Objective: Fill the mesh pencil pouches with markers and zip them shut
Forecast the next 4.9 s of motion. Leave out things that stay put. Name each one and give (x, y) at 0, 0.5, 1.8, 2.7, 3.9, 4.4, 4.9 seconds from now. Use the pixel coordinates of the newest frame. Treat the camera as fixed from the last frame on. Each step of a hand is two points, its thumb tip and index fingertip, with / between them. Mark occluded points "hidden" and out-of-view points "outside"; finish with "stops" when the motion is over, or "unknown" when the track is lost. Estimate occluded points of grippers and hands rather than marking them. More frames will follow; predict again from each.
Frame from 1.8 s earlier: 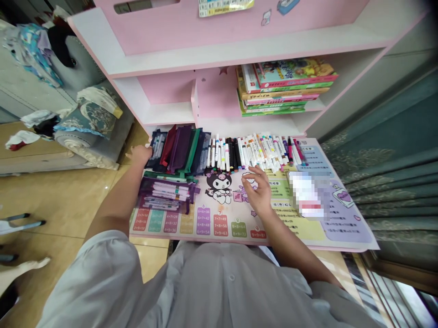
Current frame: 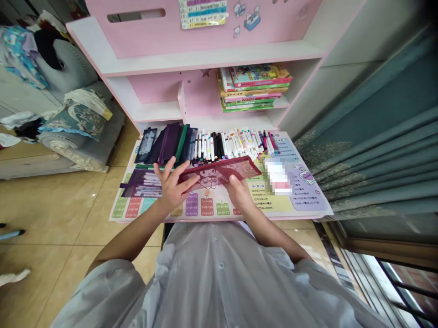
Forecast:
red mesh pencil pouch: (219, 171) (233, 181) (226, 187) (227, 187) (229, 188) (226, 189) (224, 189)
left hand: (195, 184)/(196, 178) (201, 187)/(195, 170) (202, 188)/(199, 189) (206, 191)/(201, 191) (205, 191)/(201, 191) stops
right hand: (228, 175)/(223, 171) (238, 182)/(240, 180) (199, 183)/(205, 188) (203, 186)/(204, 189) (212, 186)/(210, 189) (214, 185)/(212, 189) (218, 184)/(217, 188)

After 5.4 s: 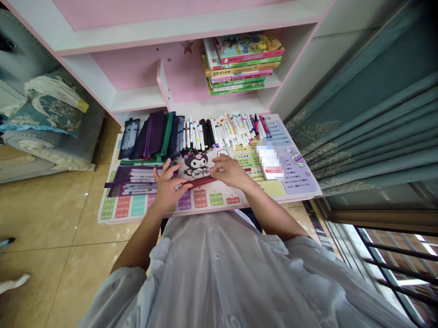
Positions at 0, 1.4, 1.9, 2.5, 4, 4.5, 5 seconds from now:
left hand: (191, 183)/(187, 184) (190, 183)/(186, 184) (188, 182)/(184, 184) (187, 182)/(183, 184) (185, 182)/(182, 184) (188, 183)/(184, 186) (207, 194)/(200, 197)
right hand: (213, 174)/(212, 177) (221, 171)/(220, 176) (226, 170)/(226, 174) (230, 169)/(231, 172) (245, 163)/(245, 165) (242, 159)/(243, 163) (218, 172)/(221, 179)

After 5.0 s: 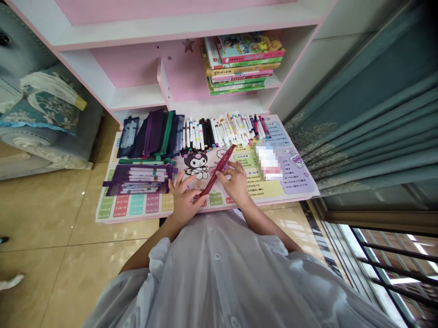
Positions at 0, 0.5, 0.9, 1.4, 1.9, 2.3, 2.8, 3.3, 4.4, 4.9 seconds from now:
red mesh pencil pouch: (216, 173) (210, 178) (208, 177) (206, 179) (203, 180) (202, 180) (201, 179) (200, 182) (202, 178) (202, 178)
white marker: hidden hidden hidden hidden (200, 135) (200, 135) (203, 135) (199, 168) (199, 175) (199, 175)
left hand: (206, 193)/(199, 197) (203, 177)/(199, 183) (196, 176)/(194, 183) stops
right hand: (217, 172)/(220, 179) (215, 180)/(216, 186) (220, 178)/(222, 183) (217, 177)/(218, 180) (204, 146)/(207, 148) (198, 147)/(206, 143) (204, 148)/(208, 149) (206, 185)/(209, 189) (204, 160)/(205, 162) (202, 138)/(209, 133)

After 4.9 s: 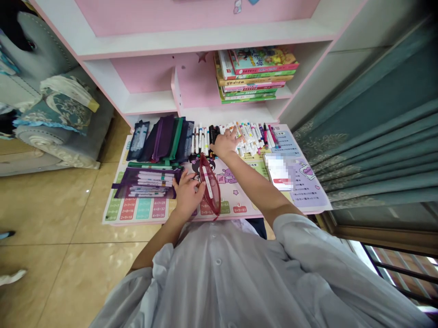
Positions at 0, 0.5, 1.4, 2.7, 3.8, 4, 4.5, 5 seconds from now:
black marker: (211, 136) (212, 136) (215, 178) (211, 181) stops
white marker with lime end: hidden hidden hidden (208, 140) (208, 139) (213, 139) (210, 173) (209, 176)
right hand: (211, 145)/(219, 139) (209, 144)/(218, 136) (215, 188)/(220, 192) (213, 164)/(213, 166) (209, 149)/(211, 149) (213, 153)/(216, 156) (215, 190)/(217, 194) (210, 190)/(211, 186)

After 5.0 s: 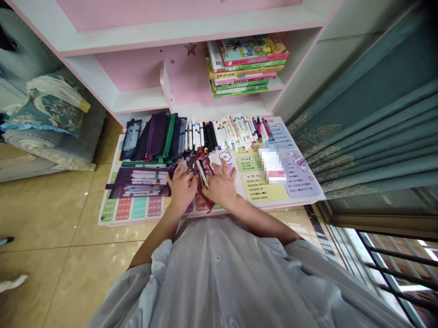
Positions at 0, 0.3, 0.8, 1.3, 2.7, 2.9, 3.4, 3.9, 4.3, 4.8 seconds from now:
black marker: hidden hidden (208, 136) (207, 136) (208, 176) stops
right hand: (205, 186)/(206, 182) (203, 185)/(206, 179) (210, 158)/(211, 161) (209, 147)/(214, 143) (211, 188)/(213, 189) (208, 186)/(209, 184) (206, 185)/(209, 184) (213, 144)/(217, 141) stops

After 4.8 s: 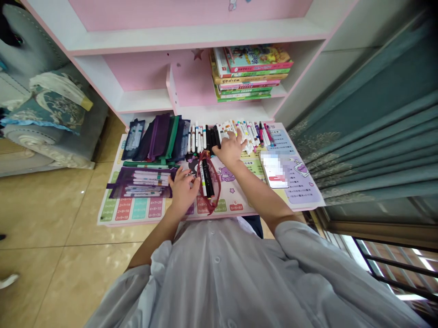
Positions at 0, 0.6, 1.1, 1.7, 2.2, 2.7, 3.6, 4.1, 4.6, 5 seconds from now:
black marker: (216, 138) (216, 176) (209, 174) (209, 174) (211, 178) stops
white marker: hidden hidden hidden (220, 137) (220, 137) (220, 136) (213, 174) (208, 174) (208, 178) (208, 178)
right hand: (218, 148)/(220, 145) (218, 188)/(222, 193) (209, 189)/(211, 188) (208, 183)/(212, 185) (217, 146)/(224, 141) (219, 145)/(224, 141) (216, 187)/(218, 191) (211, 188)/(212, 189) (221, 167)/(217, 168) (216, 154)/(206, 148)

